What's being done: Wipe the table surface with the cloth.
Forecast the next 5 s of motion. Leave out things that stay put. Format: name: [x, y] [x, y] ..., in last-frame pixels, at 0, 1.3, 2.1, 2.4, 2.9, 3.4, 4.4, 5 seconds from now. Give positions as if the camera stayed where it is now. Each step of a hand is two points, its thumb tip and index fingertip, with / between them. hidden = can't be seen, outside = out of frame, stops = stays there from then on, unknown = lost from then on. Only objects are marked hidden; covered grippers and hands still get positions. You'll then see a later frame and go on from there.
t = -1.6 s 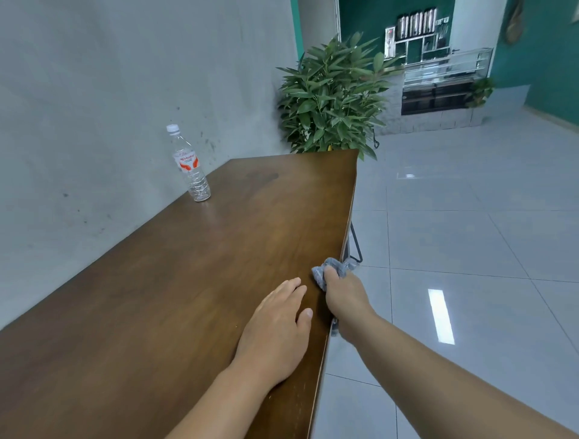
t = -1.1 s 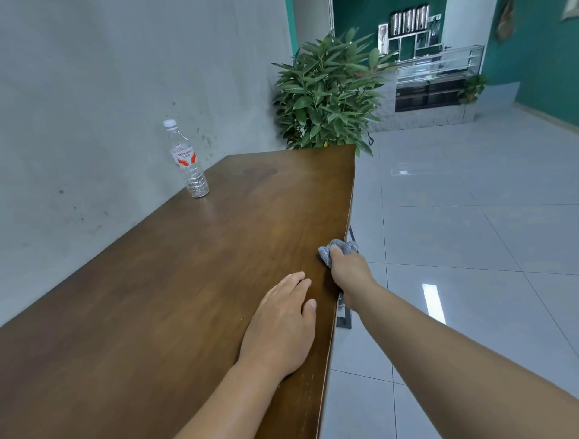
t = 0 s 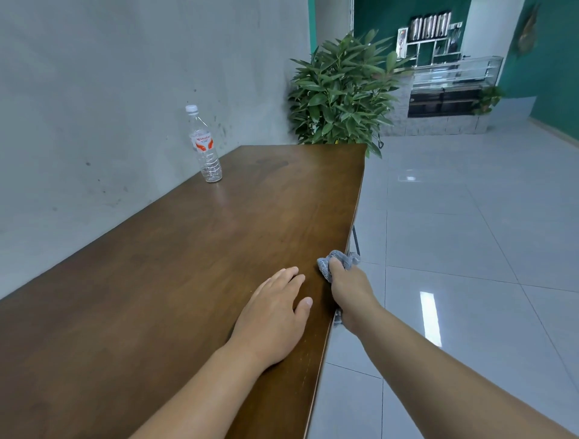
blue-gray cleaning cloth: [336, 262] [336, 257] [333, 269] [326, 294] [330, 281] [325, 297] [325, 300] [319, 321]
left hand: [309, 291]/[304, 262] [298, 302]/[294, 272] [297, 319]/[293, 288] [294, 337]/[289, 299] [292, 340]/[289, 303] [290, 356]/[285, 316] [279, 376]/[274, 331] [269, 411]/[265, 354]
right hand: [336, 256]/[335, 264] [334, 253]/[342, 260] [331, 263]/[336, 271] [328, 290]/[329, 291] [332, 278]/[342, 281] [325, 294]/[332, 294] [324, 297]/[328, 302] [319, 319]/[324, 322]

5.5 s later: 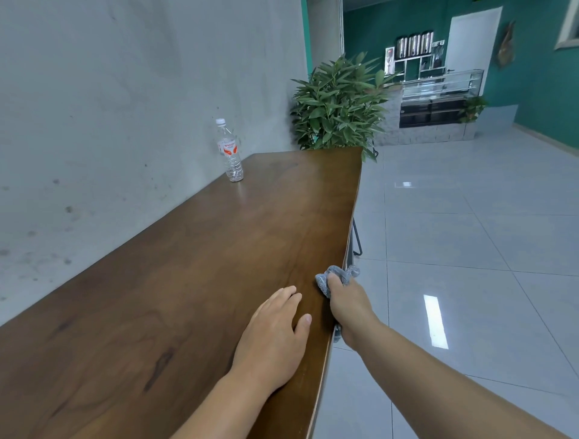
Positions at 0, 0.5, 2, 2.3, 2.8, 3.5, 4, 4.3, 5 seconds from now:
blue-gray cleaning cloth: [334, 276] [337, 262] [333, 279] [326, 304] [329, 293] [328, 297] [326, 311] [325, 320] [323, 327]
left hand: [308, 306]/[300, 277] [307, 310]/[299, 281] [299, 329]/[296, 299] [300, 342]/[293, 307] [295, 348]/[289, 315] [289, 362]/[285, 325] [282, 388]/[279, 343] [281, 395]/[278, 349] [271, 421]/[270, 369]
right hand: [334, 271]/[337, 278] [336, 257]/[338, 267] [333, 274]/[340, 281] [328, 300]/[331, 303] [329, 288]/[339, 291] [329, 292]/[337, 295] [324, 307]/[333, 309] [323, 316]/[330, 321] [322, 324]/[331, 327]

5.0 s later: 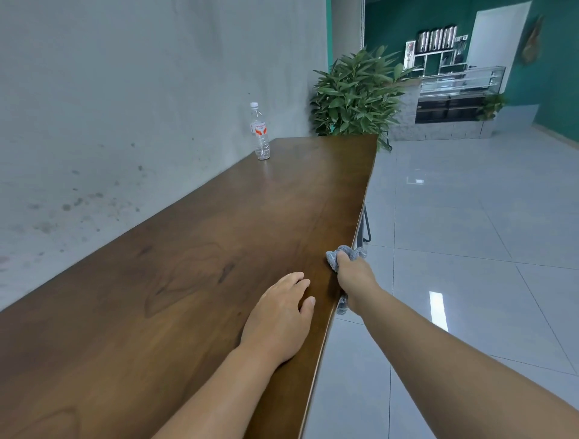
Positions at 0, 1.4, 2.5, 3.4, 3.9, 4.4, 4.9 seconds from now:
blue-gray cleaning cloth: [343, 255] [340, 267] [328, 297] [319, 310] [327, 297] [325, 303] [310, 348]
left hand: [312, 290]/[309, 267] [300, 317]/[300, 289] [295, 342]/[294, 307] [290, 359]/[289, 321] [289, 360]/[288, 323] [280, 381]/[281, 337] [270, 416]/[272, 363]
right hand: [343, 250]/[348, 259] [339, 261]/[346, 269] [328, 292]/[327, 297] [324, 304]/[332, 303] [328, 294]/[337, 295] [323, 298]/[333, 303] [310, 345]/[313, 342]

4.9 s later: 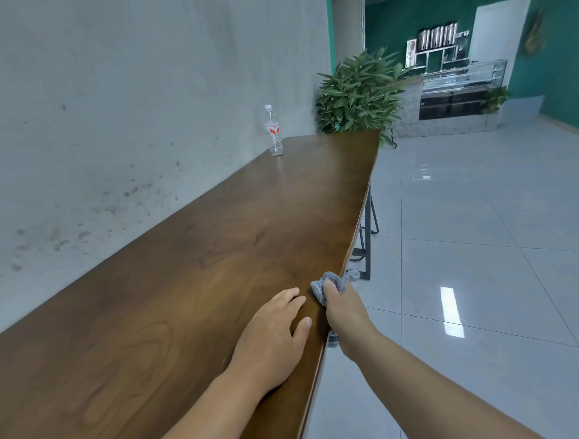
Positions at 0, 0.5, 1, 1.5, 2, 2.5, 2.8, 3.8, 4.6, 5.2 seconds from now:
blue-gray cleaning cloth: [330, 283] [336, 269] [333, 277] [326, 305] [332, 288] [324, 304] [324, 306] [309, 351] [304, 376] [302, 385]
left hand: [307, 311]/[305, 283] [305, 314]/[303, 287] [293, 326]/[292, 298] [289, 345]/[287, 310] [288, 343]/[287, 313] [284, 357]/[282, 324] [283, 364]/[280, 328] [275, 404]/[271, 358] outside/[258, 392] outside/[246, 429]
right hand: [331, 278]/[332, 282] [333, 264]/[339, 272] [330, 272]/[337, 278] [324, 303]/[322, 309] [327, 286]/[331, 293] [321, 301]/[325, 306] [322, 302]/[331, 303] [312, 351]/[316, 349] [304, 375]/[310, 370] [301, 388]/[308, 379]

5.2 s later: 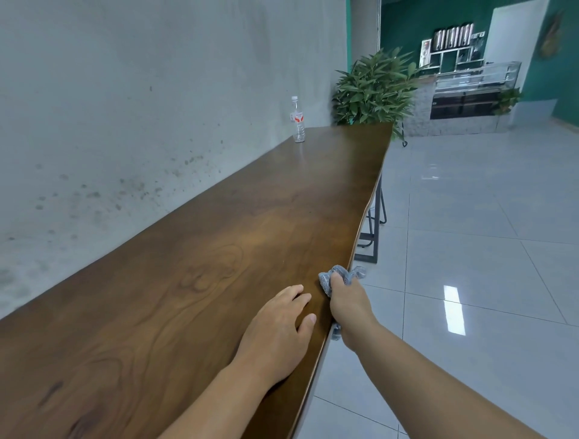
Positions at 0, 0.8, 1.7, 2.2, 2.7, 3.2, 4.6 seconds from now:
blue-gray cleaning cloth: [337, 276] [333, 290] [329, 301] [329, 294] [331, 289] [321, 319] [315, 342]
left hand: [312, 307]/[310, 281] [302, 323]/[302, 296] [296, 336]/[294, 306] [293, 351]/[290, 317] [291, 351]/[291, 321] [286, 372]/[286, 334] [260, 430]/[271, 381]
right hand: [339, 273]/[341, 277] [334, 287]/[335, 292] [328, 296]/[333, 299] [330, 293]/[339, 295] [331, 288]/[341, 289] [321, 316]/[326, 318] [313, 341]/[316, 343]

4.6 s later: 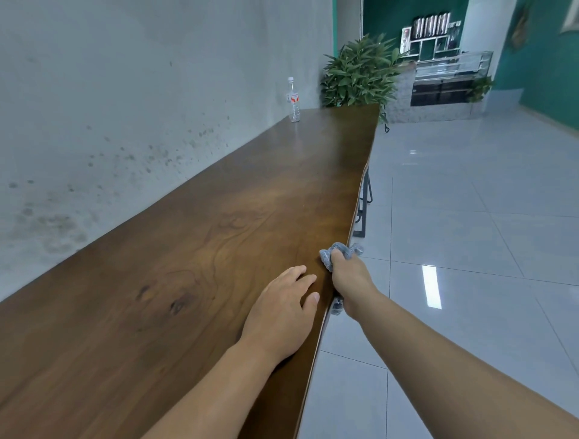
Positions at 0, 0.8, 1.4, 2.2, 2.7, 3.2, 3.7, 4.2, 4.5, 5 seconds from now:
blue-gray cleaning cloth: [337, 253] [332, 267] [335, 257] [328, 278] [330, 274] [318, 304] [320, 301] [319, 302] [306, 339] [313, 322]
left hand: [315, 287]/[315, 265] [313, 294]/[311, 268] [305, 302]/[306, 279] [299, 340]/[303, 307] [296, 338]/[302, 308] [285, 362]/[290, 326] [279, 387]/[284, 342] [278, 381]/[285, 340] [270, 406]/[278, 360] outside/[270, 386]
right hand: [338, 248]/[337, 256] [334, 263]/[339, 263] [336, 255]/[341, 258] [329, 277]/[336, 279] [329, 271]/[331, 278] [319, 302]/[321, 306] [320, 301]/[325, 299] [319, 302]/[324, 302] [308, 341]/[320, 328] [313, 324]/[325, 318]

